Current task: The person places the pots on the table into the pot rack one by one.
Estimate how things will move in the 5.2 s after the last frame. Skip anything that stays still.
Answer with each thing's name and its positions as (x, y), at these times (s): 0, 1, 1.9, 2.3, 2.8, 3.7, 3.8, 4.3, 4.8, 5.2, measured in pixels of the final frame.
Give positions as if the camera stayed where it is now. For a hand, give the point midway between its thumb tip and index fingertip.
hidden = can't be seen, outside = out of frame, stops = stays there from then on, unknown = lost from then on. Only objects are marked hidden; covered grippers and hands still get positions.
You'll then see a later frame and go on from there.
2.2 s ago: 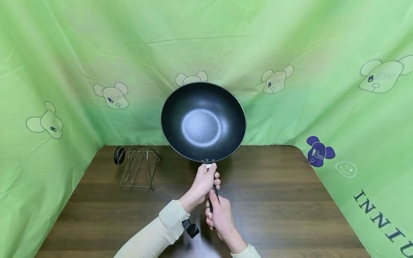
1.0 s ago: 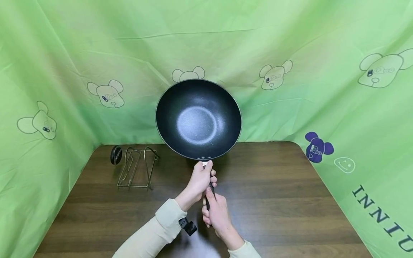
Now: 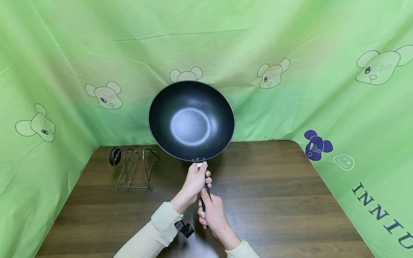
black wok with long handle: (192, 121) (188, 122) (184, 123) (183, 124) (181, 125) (179, 124) (179, 125) (177, 125) stops
right hand: (212, 198) (208, 198) (206, 198) (205, 198) (204, 200) (201, 200) (201, 200) (200, 201) stops

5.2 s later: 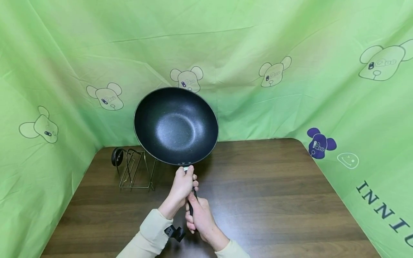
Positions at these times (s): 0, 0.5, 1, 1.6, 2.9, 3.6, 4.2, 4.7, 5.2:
black wok with long handle: (176, 127) (175, 127) (174, 127) (169, 123) (165, 119) (157, 117) (146, 116) (142, 116) (140, 115)
left hand: (203, 168) (203, 169) (202, 169) (200, 166) (195, 168) (190, 168) (183, 169) (180, 169) (177, 170)

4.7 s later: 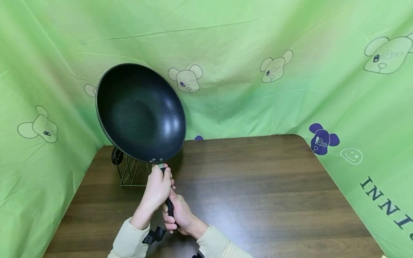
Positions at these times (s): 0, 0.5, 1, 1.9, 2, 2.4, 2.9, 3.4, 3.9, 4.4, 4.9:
black wok with long handle: (141, 114) (138, 114) (133, 113) (118, 108) (117, 107) (111, 106) (108, 107) (110, 113) (114, 120) (121, 124) (129, 127)
left hand: (180, 168) (178, 168) (174, 169) (163, 168) (162, 169) (157, 169) (152, 170) (149, 174) (150, 180) (152, 184) (156, 188)
right hand: (180, 200) (178, 201) (176, 201) (168, 198) (167, 198) (163, 199) (158, 199) (156, 203) (155, 208) (156, 211) (161, 211)

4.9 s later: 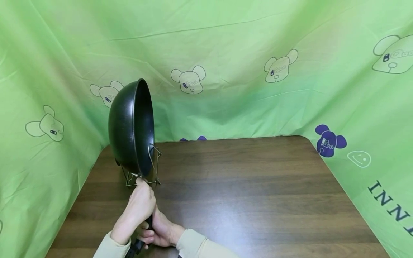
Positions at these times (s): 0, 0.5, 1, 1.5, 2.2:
black wok with long handle: (132, 128) (138, 131) (141, 134) (143, 135) (144, 140)
left hand: (158, 188) (163, 190) (165, 191) stops

